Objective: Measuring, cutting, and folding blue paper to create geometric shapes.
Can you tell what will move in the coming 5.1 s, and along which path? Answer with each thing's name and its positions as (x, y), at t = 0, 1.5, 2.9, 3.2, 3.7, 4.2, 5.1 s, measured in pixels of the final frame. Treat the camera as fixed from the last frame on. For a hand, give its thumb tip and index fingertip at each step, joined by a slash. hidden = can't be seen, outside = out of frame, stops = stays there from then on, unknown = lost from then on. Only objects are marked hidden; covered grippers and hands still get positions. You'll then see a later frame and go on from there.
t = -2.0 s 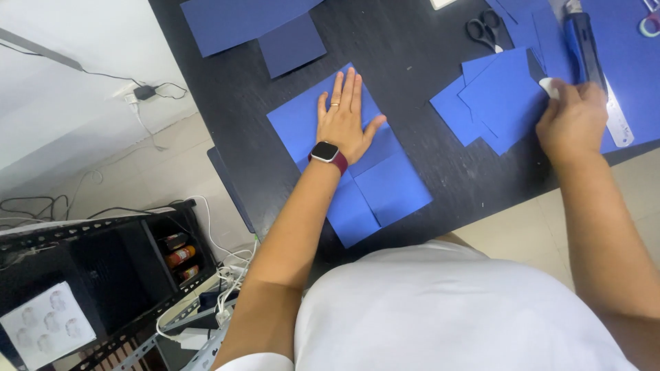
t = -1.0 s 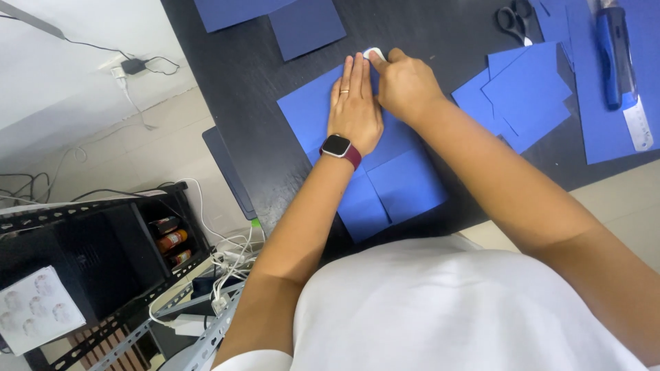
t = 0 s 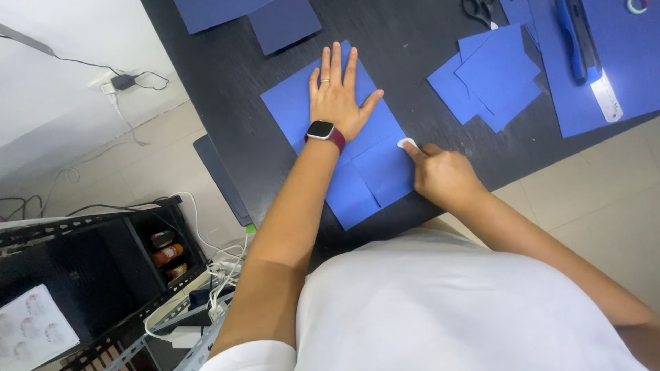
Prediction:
large creased blue paper sheet: (346, 135) (347, 136) (353, 136) (374, 113) (375, 117) (375, 113) (377, 112)
white bone folder: (409, 146) (398, 123) (507, 86) stops
left hand: (381, 89)/(353, 49) (354, 82)/(344, 56) (416, 129)/(390, 82) (423, 145)/(409, 98) (383, 105)/(356, 60) (445, 179)/(440, 126) (314, 166)/(313, 154)
right hand: (425, 164)/(407, 143) (403, 134)/(401, 131) (403, 148)/(408, 102) (458, 114)/(456, 93) (454, 117)/(456, 103) (452, 114)/(455, 99) (454, 112)/(445, 95)

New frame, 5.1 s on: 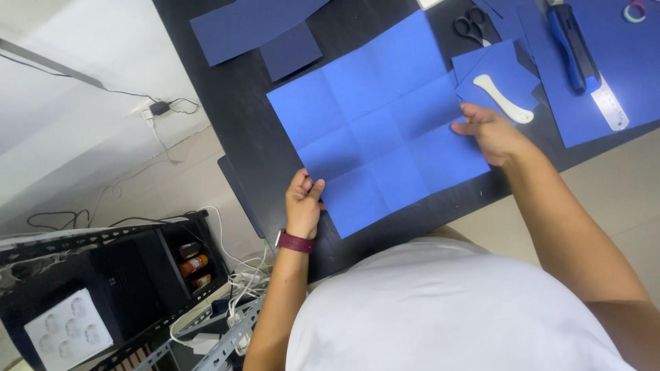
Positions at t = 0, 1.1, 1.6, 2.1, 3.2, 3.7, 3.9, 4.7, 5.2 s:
large creased blue paper sheet: (377, 129) (368, 141) (368, 141) (369, 137) (356, 132) (354, 126) stops
left hand: (321, 181)/(320, 169) (298, 167)/(300, 186) (299, 162)/(300, 158) (302, 168)/(303, 167) (303, 169)/(263, 152) (409, 204)/(409, 142) (415, 197)/(415, 139) stops
right hand: (450, 127)/(441, 112) (448, 130)/(442, 123) (443, 126)/(438, 126) (451, 125)/(443, 127) (455, 98)/(453, 89) (497, 122)/(508, 101) (504, 120)/(507, 102) (503, 113)/(507, 104) (570, 57)/(592, 22)

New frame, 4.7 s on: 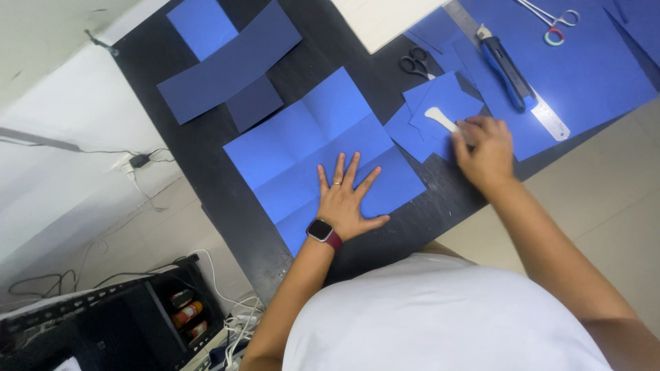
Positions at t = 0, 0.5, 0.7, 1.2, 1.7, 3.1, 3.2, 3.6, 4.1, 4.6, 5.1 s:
large creased blue paper sheet: (322, 165) (323, 164) (320, 161) (312, 156) (313, 156) (311, 159) (312, 156) (307, 155) stops
white bone folder: (449, 124) (449, 124) (449, 124) (449, 124) (436, 128) (445, 138) stops
blue and black utility knife: (505, 70) (506, 61) (535, 58) (542, 64) (542, 64) (549, 130) (559, 143) (491, 188) (393, 227) (346, 184) (345, 191)
steel ruler: (505, 69) (505, 69) (505, 69) (505, 69) (505, 69) (523, 110) (527, 118) (433, 144) (351, 200) (347, 199) (346, 196)
left hand: (388, 220)/(380, 169) (386, 220)/(377, 168) (383, 216)/(375, 164) (380, 211)/(368, 159) (372, 214)/(358, 168) (372, 213)/(357, 167) (372, 212)/(360, 174) (369, 206)/(364, 190) (362, 201)/(337, 171) (368, 214)/(330, 171) (368, 213)/(333, 169)
right hand: (456, 135)/(459, 126) (507, 79)/(519, 47) (536, 77)/(549, 46) (461, 127)/(469, 112) (434, 138)/(439, 127) (535, 156)/(564, 153) (544, 171)/(565, 169) (467, 215)/(474, 189) (404, 238)/(407, 225) (383, 203)/(367, 167) (381, 209)/(364, 179)

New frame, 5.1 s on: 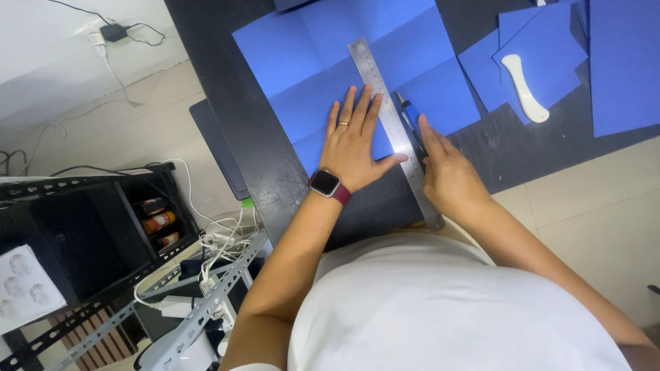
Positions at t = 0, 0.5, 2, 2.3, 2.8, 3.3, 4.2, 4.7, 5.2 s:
blue and black utility knife: (415, 126) (413, 125) (409, 125) (411, 122) (423, 120) (427, 117) (428, 115) (427, 134) (458, 191)
right hand: (429, 159)/(420, 118) (429, 159)/(419, 117) (429, 158)/(418, 116) (436, 156)/(422, 114) (458, 154)/(429, 113) (464, 142)/(423, 91) (458, 151)/(423, 96) (453, 173)/(423, 117) (491, 220)/(453, 168)

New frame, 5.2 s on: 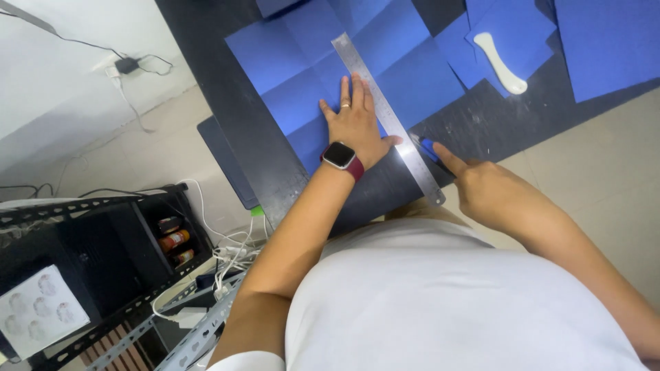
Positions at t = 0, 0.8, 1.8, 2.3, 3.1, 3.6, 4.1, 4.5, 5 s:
large creased blue paper sheet: (342, 64) (338, 65) (343, 60) (350, 63) (365, 47) stops
blue and black utility knife: (434, 154) (394, 102) (452, 160) (456, 159) (437, 141) (386, 106) (386, 104) (385, 103) (384, 99)
steel ruler: (388, 118) (386, 120) (389, 120) (389, 124) (379, 129) (382, 125) stops
left hand: (403, 140)/(363, 81) (402, 140)/(363, 83) (398, 137)/(362, 83) (326, 154)/(314, 129) (389, 144)/(344, 96) (395, 142)/(351, 91) stops
right hand: (478, 187)/(437, 144) (416, 132)/(399, 91) (452, 186)/(464, 151) (437, 201)/(443, 175) (438, 161)/(448, 161) (411, 129)/(392, 96) stops

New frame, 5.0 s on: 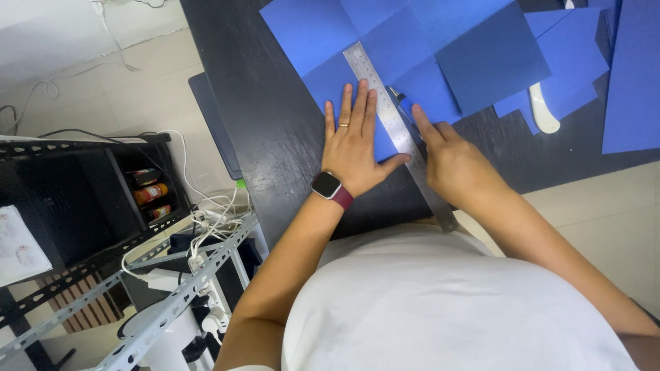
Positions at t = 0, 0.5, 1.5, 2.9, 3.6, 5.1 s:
large creased blue paper sheet: (397, 45) (398, 52) (402, 46) (371, 50) (392, 31) (372, 29)
blue and black utility knife: (409, 113) (413, 106) (407, 111) (512, 188) (464, 170) (439, 91)
steel ruler: (400, 137) (402, 136) (404, 135) (422, 158) (415, 118) (422, 101)
left hand: (411, 159)/(374, 93) (413, 158)/(377, 92) (412, 154)/(377, 87) (270, 87)/(265, 86) (411, 140)/(391, 74) (433, 127)/(401, 53)
right hand: (433, 149)/(418, 113) (446, 136)/(422, 108) (437, 155)/(413, 100) (474, 220)/(485, 197) (450, 190)/(456, 185) (453, 128)/(451, 88)

